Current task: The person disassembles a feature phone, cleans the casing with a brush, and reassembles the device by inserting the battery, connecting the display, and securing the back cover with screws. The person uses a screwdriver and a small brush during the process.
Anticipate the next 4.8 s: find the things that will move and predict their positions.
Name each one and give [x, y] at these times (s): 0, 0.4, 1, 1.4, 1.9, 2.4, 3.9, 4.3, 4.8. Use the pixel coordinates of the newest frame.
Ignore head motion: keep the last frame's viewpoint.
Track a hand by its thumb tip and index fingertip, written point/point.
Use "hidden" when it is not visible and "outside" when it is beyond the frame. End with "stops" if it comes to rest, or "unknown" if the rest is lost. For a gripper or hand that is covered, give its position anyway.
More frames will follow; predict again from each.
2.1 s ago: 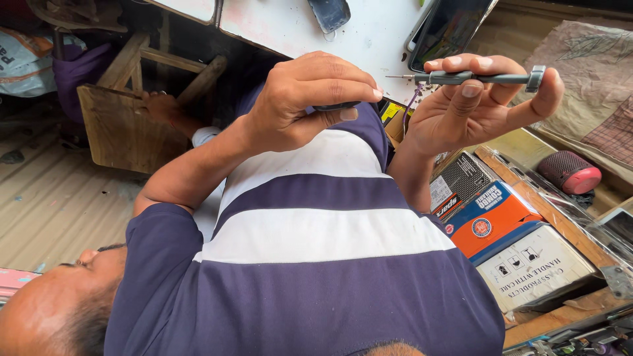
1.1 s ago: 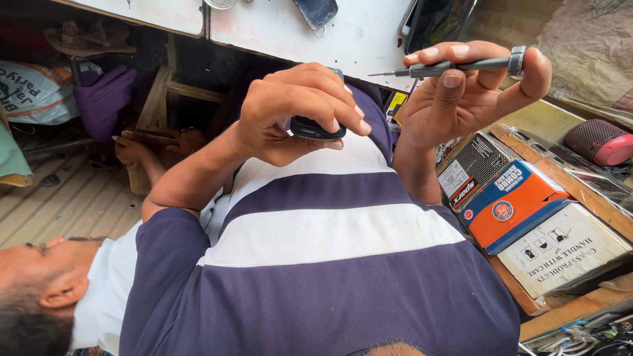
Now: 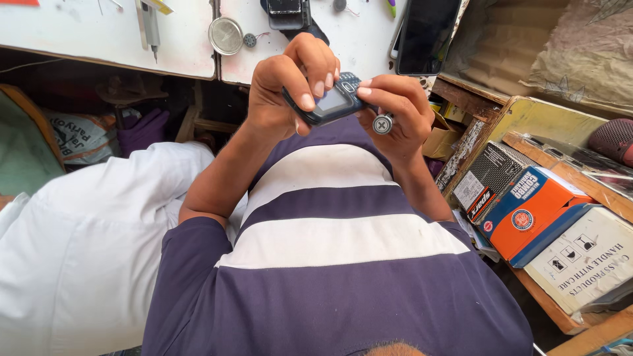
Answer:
black feature phone: [331, 100] [353, 90] [367, 91] [359, 89] [346, 80] [340, 111] [329, 120] stops
gray precision screwdriver: [382, 121] [400, 98] [415, 80] [402, 84] [405, 130] [413, 86] [367, 114] stops
left hand: [300, 137]/[305, 110] [352, 135]/[347, 98] [363, 141]/[349, 112] [364, 132]/[341, 109] [361, 119]/[337, 98] [346, 108]/[341, 83] [336, 95]/[334, 81] stops
right hand: [350, 105]/[364, 92] [369, 83]/[377, 74] [377, 73]/[382, 68] [367, 80]/[380, 63] [355, 106]/[368, 90] [370, 96]/[370, 81] [367, 135]/[400, 133] [361, 121]/[396, 127] [359, 135]/[394, 127]

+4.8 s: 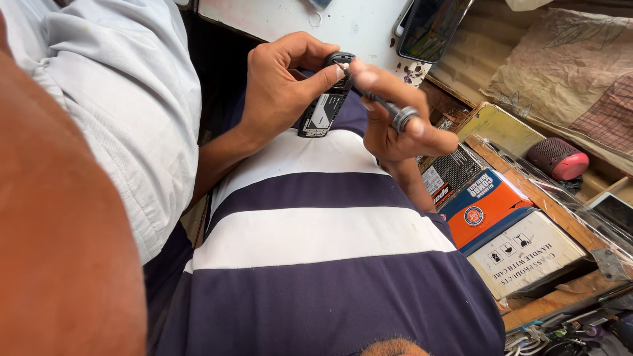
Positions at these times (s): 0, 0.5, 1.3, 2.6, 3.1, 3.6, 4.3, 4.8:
black feature phone: [325, 97] [326, 97] [326, 99] [327, 100] [330, 96] [367, 89] [364, 84] [349, 78]
gray precision screwdriver: [381, 100] [386, 97] [381, 92] [380, 98] [406, 118] [418, 98] [418, 101] [408, 88]
left hand: [341, 67]/[340, 52] [339, 66]/[338, 54] [339, 68]/[338, 55] [340, 67]/[338, 52] [343, 71]/[341, 54] [361, 107]/[364, 84] [363, 108]/[365, 90] [347, 87]/[344, 59]
right hand: [369, 119]/[413, 118] [359, 98]/[424, 105] [358, 85]/[412, 96] [357, 95]/[415, 107] [383, 101]/[449, 118] [377, 103]/[394, 75] [369, 96]/[386, 79] [373, 88]/[386, 61]

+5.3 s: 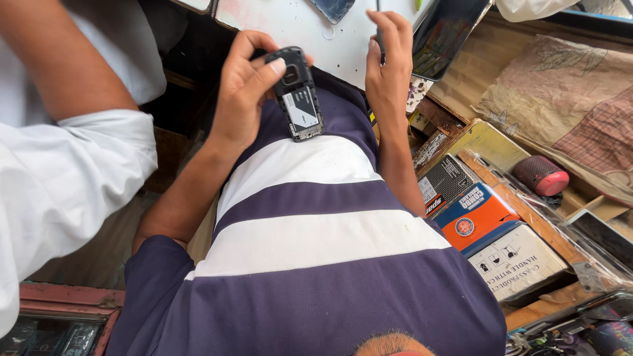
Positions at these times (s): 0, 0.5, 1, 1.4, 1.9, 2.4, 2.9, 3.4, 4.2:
black feature phone: [297, 94] [300, 70] [283, 59] [298, 118] stops
gray precision screwdriver: [380, 35] [372, 38] [360, 43] [346, 49] [346, 49] [346, 49] [366, 41] [365, 124] [346, 133]
left hand: [278, 67]/[275, 53] [300, 82]/[297, 21] [284, 71]/[262, 34] [312, 113]/[309, 67] [314, 110]/[311, 62] [312, 112]/[320, 70] [307, 94]/[322, 75] [310, 91]/[324, 75] [311, 93]/[323, 74]

